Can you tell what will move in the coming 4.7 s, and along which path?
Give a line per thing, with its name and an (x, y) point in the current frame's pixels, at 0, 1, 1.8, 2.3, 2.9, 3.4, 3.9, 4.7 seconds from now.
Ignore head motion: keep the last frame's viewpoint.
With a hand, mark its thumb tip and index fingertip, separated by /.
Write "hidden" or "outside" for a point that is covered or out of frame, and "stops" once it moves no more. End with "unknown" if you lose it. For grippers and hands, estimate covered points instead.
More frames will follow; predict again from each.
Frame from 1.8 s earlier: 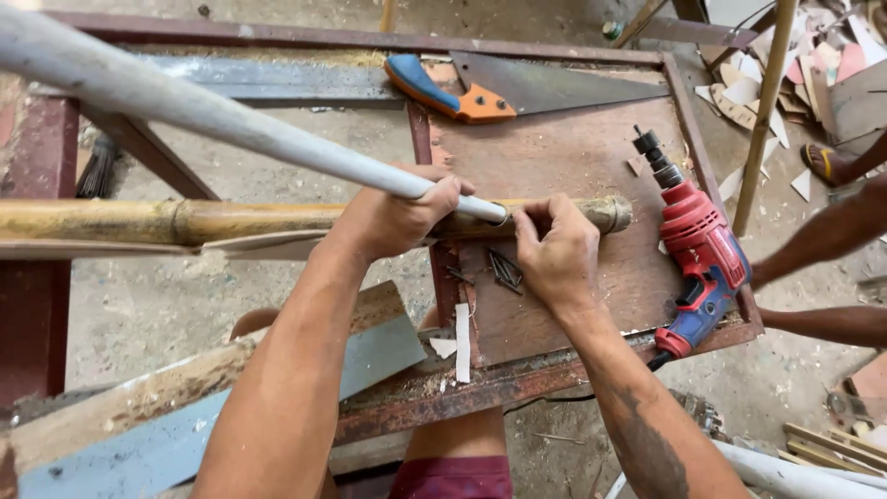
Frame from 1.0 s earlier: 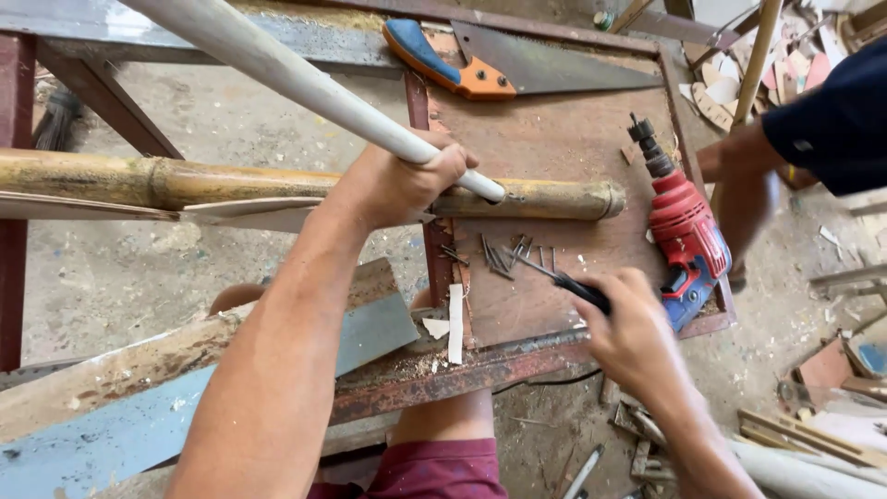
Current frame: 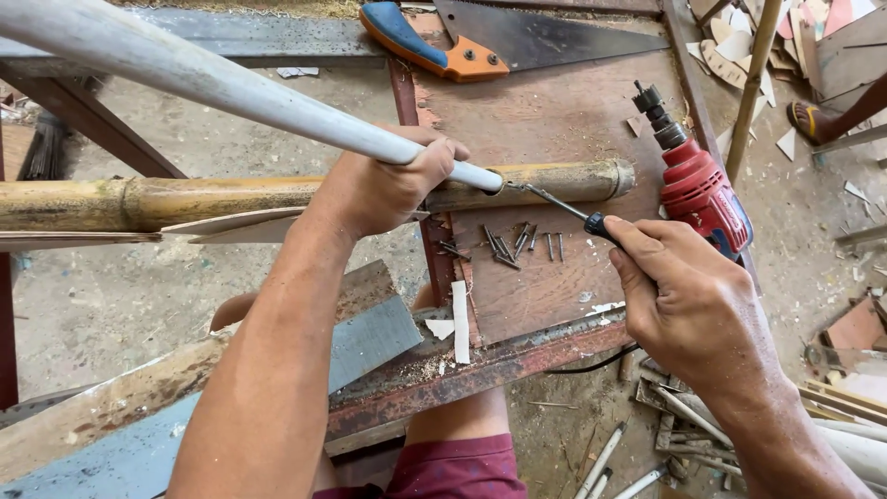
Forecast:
white plastic pipe: (249, 97) (240, 87) (275, 86) (284, 80) (235, 85) (166, 109) (192, 175) (176, 137)
black-handled screwdriver: (599, 225) (549, 212) (526, 184) (531, 189) (527, 196) (584, 108) (636, 96) (615, 60)
right hand: (615, 253)/(608, 212) (612, 249)/(603, 200) (607, 199)/(612, 175) (620, 170)/(614, 192) (603, 192)/(622, 223) (603, 205)/(612, 181) (616, 173)/(631, 186) (617, 161)/(668, 204)

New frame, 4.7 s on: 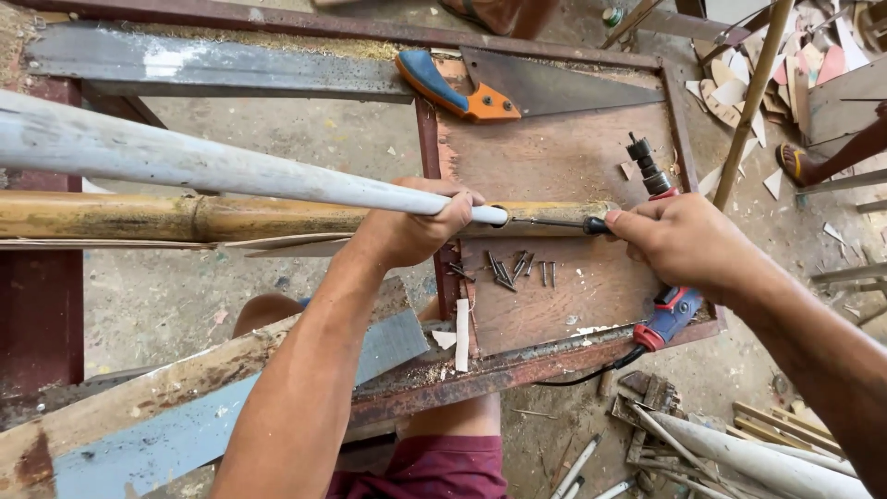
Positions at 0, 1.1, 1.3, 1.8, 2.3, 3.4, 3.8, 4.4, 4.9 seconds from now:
white plastic pipe: (249, 172) (251, 178) (263, 173) (318, 195) (248, 165) (249, 161) (244, 162) (240, 154) (258, 175)
black-handled screwdriver: (592, 225) (583, 222) (590, 225) (585, 233) (579, 237) (578, 234) (582, 222) (590, 231) (583, 232)
left hand: (466, 202)/(483, 217) (466, 201)/(482, 219) (468, 200)/(469, 232) (463, 209)/(481, 215) (465, 199)/(480, 202) (463, 201)/(480, 205) (464, 200)/(476, 220) (467, 203)/(483, 207) (464, 204)/(480, 205)
right hand: (605, 218)/(643, 259) (597, 215)/(601, 241) (598, 224)/(604, 236) (591, 254)/(593, 229) (591, 254)/(587, 229) (584, 252)/(583, 233) (596, 212)/(604, 248) (594, 259)/(592, 222) (587, 240)/(592, 235)

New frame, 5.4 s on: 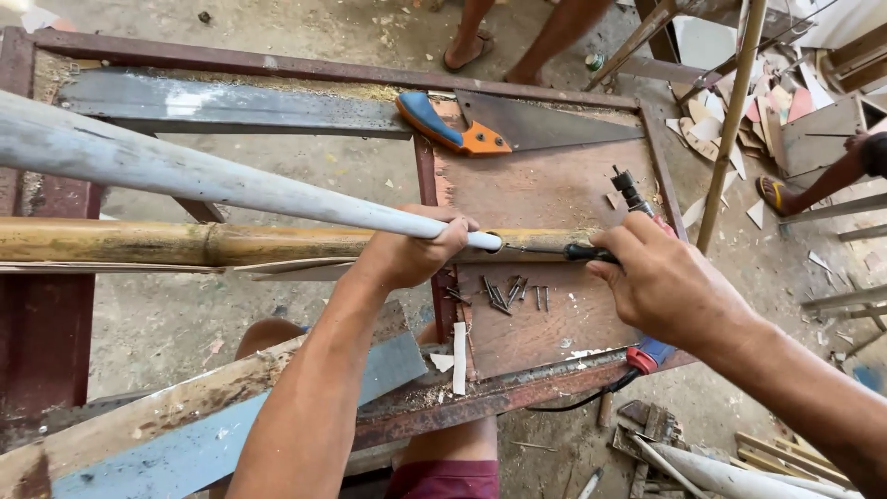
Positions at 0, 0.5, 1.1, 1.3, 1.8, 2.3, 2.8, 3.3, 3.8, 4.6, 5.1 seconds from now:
white plastic pipe: (249, 189) (239, 177) (247, 199) (252, 205) (260, 188) (249, 201) (248, 191) (238, 186) (257, 209) (281, 225) (261, 263)
left hand: (462, 229)/(475, 245) (462, 232)/(458, 253) (464, 230)/(446, 254) (464, 229)/(451, 259) (457, 231)/(473, 231) (475, 247)/(485, 232) (478, 246)/(480, 232) (480, 245)/(485, 235) (480, 247)/(484, 236) (478, 246)/(486, 236) (477, 249)/(484, 243)
right hand: (590, 267)/(597, 244) (585, 282)/(593, 250) (571, 270)/(575, 258) (581, 239)/(588, 273) (591, 242)/(584, 241) (586, 274)/(575, 251) (580, 264)/(583, 268) (587, 275)/(583, 262) (599, 244)/(600, 269) (574, 278)/(583, 273) (599, 229)/(611, 265)

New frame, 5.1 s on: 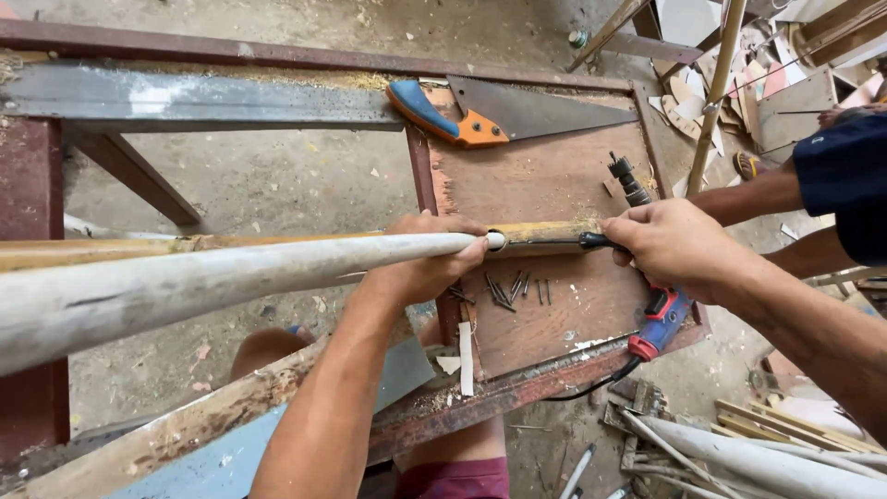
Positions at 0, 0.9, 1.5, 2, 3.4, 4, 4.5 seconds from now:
white plastic pipe: (249, 272) (250, 241) (253, 258) (240, 196) (329, 273) stops
black-handled screwdriver: (588, 240) (574, 257) (592, 251) (583, 248) (584, 219) (571, 231) (570, 235)
metal screw: (513, 243) (512, 241) (512, 244) (513, 238) (521, 222) stops
right hand: (604, 222)/(618, 259) (584, 272)/(582, 250) (605, 223)/(602, 251) (595, 246)/(593, 225) (666, 219)/(632, 185) (644, 235)/(650, 232) (627, 258)/(639, 238)

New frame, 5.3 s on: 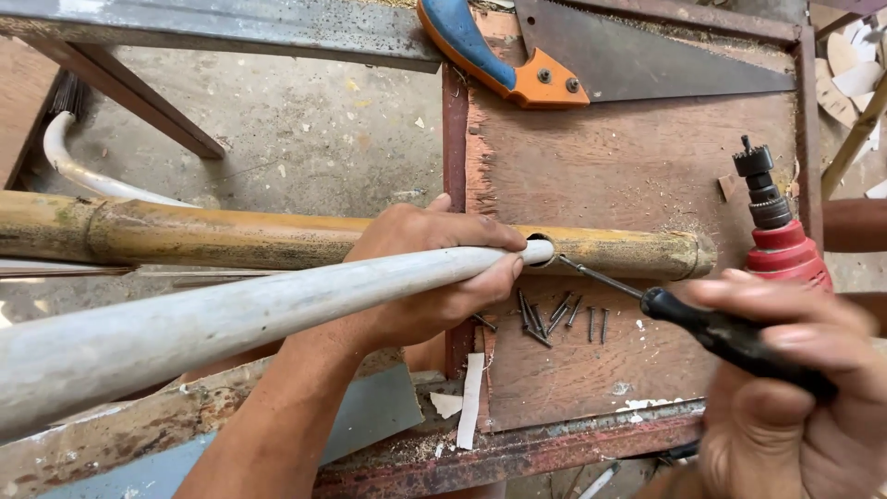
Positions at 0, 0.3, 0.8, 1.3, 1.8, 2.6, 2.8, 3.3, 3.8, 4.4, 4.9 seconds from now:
white plastic pipe: (270, 305) (256, 285) (138, 238) (115, 228) (124, 183) (111, 187) (120, 130) (103, 140) (93, 111) (117, 159) (208, 181)
black-handled screwdriver: (665, 305) (671, 313) (686, 353) (652, 332) (669, 331) (653, 301) (671, 305) (656, 305) (672, 306) (656, 287) (676, 285)
metal screw: (567, 259) (571, 267) (579, 311) (565, 300) (573, 288) (564, 269) (568, 277) (563, 284) (569, 272) (565, 266) (576, 276)
left hand: (509, 265)/(524, 251) (511, 267)/(526, 253) (513, 285)/(525, 266) (508, 282)/(524, 258) (511, 282)/(524, 258) (513, 279)/(528, 255) (515, 280)/(529, 255) (510, 282)/(526, 259) (516, 281)/(533, 252) stops
right hand: (787, 400)/(784, 343) (710, 350)/(756, 307) (698, 395)/(716, 330) (665, 366)/(670, 327) (699, 337)/(673, 369) (654, 332)/(654, 306) (694, 308)/(685, 306) (704, 336)/(671, 297) (697, 339)/(721, 264) (663, 278)/(680, 295) (699, 321)/(712, 273)

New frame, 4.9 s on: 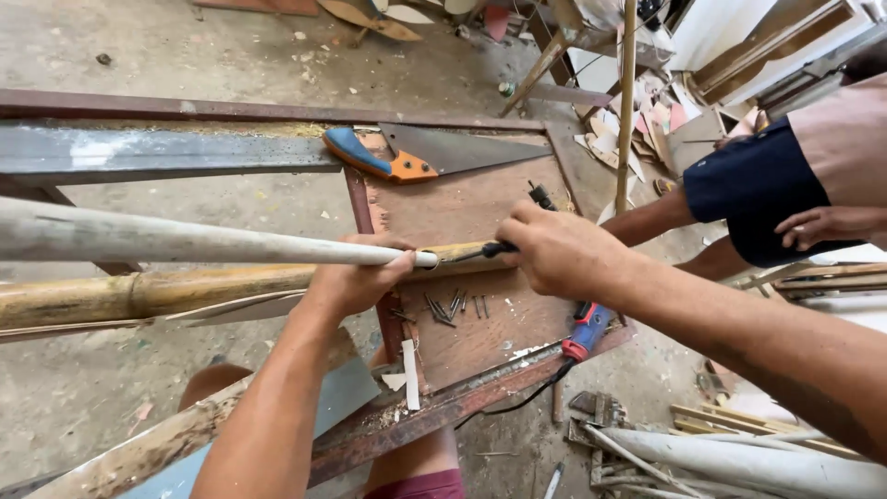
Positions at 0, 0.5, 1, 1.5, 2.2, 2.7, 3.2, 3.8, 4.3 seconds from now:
white plastic pipe: (222, 244) (176, 276) (166, 233) (148, 222) (142, 205) (160, 219) (181, 255) (164, 220) (164, 198)
right hand: (507, 264)/(505, 239) (499, 243)/(505, 247) (492, 280)/(505, 269) (502, 271)/(502, 245) (501, 271)/(510, 261) (496, 256)/(504, 228) (499, 246)/(515, 260) (493, 264)/(506, 249) (490, 273)/(499, 244)

